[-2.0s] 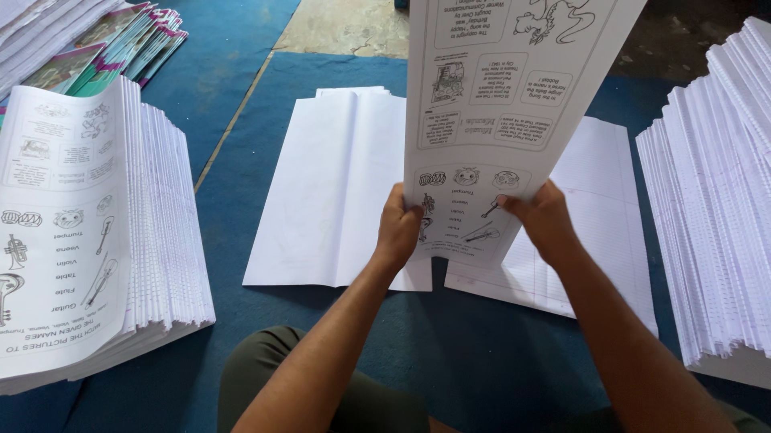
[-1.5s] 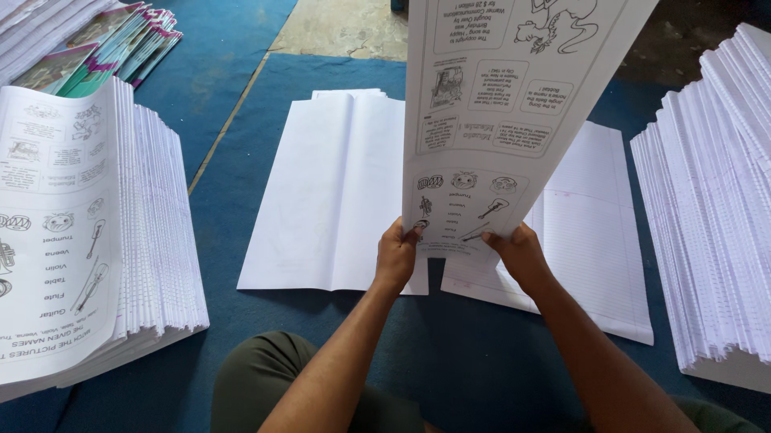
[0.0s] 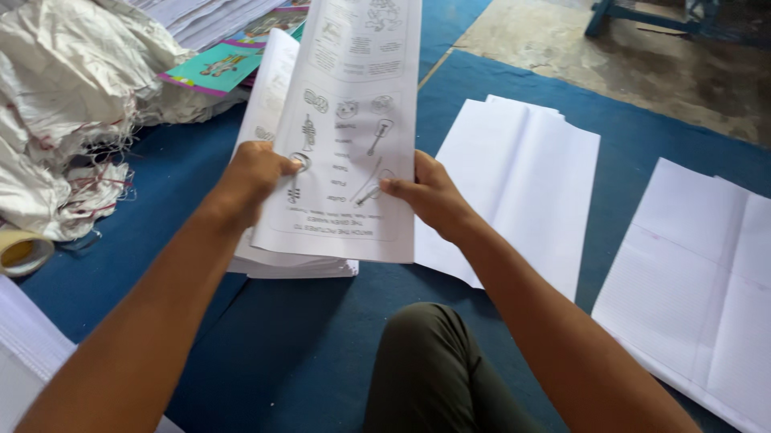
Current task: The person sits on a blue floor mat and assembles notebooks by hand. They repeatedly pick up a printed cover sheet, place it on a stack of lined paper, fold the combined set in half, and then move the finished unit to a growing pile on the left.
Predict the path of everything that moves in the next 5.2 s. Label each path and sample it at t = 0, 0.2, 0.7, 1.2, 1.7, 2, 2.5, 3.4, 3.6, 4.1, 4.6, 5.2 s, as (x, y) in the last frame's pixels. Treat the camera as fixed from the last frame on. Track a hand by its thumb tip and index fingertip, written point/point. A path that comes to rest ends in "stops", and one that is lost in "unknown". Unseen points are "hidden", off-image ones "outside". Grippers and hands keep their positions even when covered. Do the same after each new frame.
folded paper set with printed cover: (352, 111) (310, 113) (298, 144) stops
creased lined sheet: (717, 283) (717, 283) (717, 283) (717, 283) (717, 283) (717, 283) (717, 283) (717, 283) (717, 283) (717, 283) (700, 295) (699, 293)
left hand: (299, 163)/(304, 161) (264, 164)/(266, 165) (263, 192)/(252, 190) (265, 172)/(234, 168) (260, 172)/(257, 184) (261, 177)/(248, 185) (308, 151)/(279, 115) (521, 258)/(522, 248) (541, 293)/(541, 283) (550, 320)/(547, 310) (543, 317)/(539, 310) (543, 315)/(545, 313)
right hand: (382, 182)/(383, 166) (345, 178)/(350, 163) (333, 206)/(359, 175) (339, 204)/(359, 186) (335, 196)/(363, 176) (337, 197)/(358, 177) (387, 182)/(389, 189) (570, 300)/(576, 296) (581, 329)/(590, 321) (568, 353)/(581, 339) (562, 352)/(577, 339) (572, 346)/(578, 340)

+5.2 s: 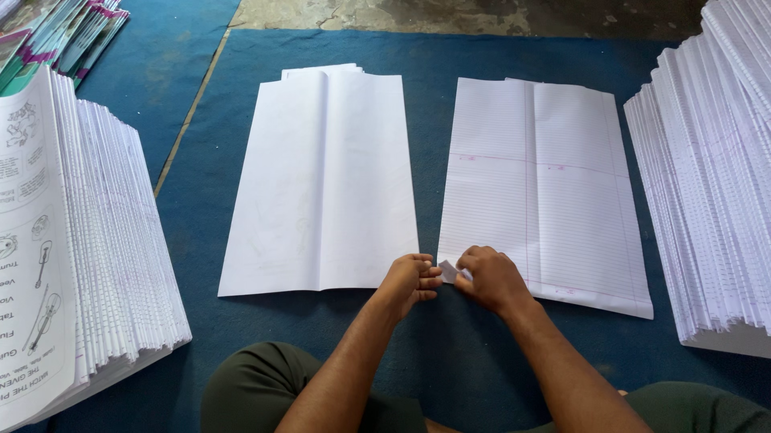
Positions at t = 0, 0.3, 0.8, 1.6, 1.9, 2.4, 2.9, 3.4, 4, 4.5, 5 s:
creased lined sheet: (536, 184) (536, 183) (533, 185) (514, 184) (511, 183) (506, 186) (506, 187) (508, 187) stops
folded bundle of lined paper: hidden hidden outside outside outside outside outside outside outside outside (641, 95)
left hand: (424, 264)/(429, 259) (427, 258)/(432, 261) (432, 241)/(438, 243) (445, 231)/(434, 237) (445, 226)/(430, 235) (436, 227)/(428, 236) (437, 231)/(428, 238) (436, 232)/(428, 235) (438, 235)/(431, 239) stops
right hand: (457, 280)/(461, 272) (460, 270)/(466, 268) (474, 247)/(484, 259) (551, 208)/(562, 206) (670, 147)/(690, 137) outside (766, 164)/outside outside outside (743, 156)/(761, 147) (666, 105)/(660, 99)

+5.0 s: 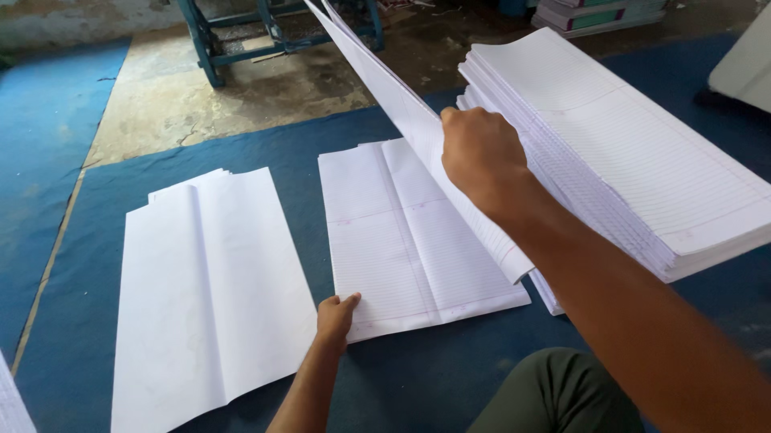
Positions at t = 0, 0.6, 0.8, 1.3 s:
creased lined sheet: (410, 229) (389, 239) stops
folded bundle of lined paper: (434, 142) (461, 217) stops
left hand: (356, 296)/(355, 301) (358, 302)/(359, 312) (352, 302)/(351, 310) (348, 308)/(346, 316)
right hand: (462, 141)/(458, 137) (474, 213)/(478, 203) (479, 217)/(483, 209) (478, 223)/(481, 218)

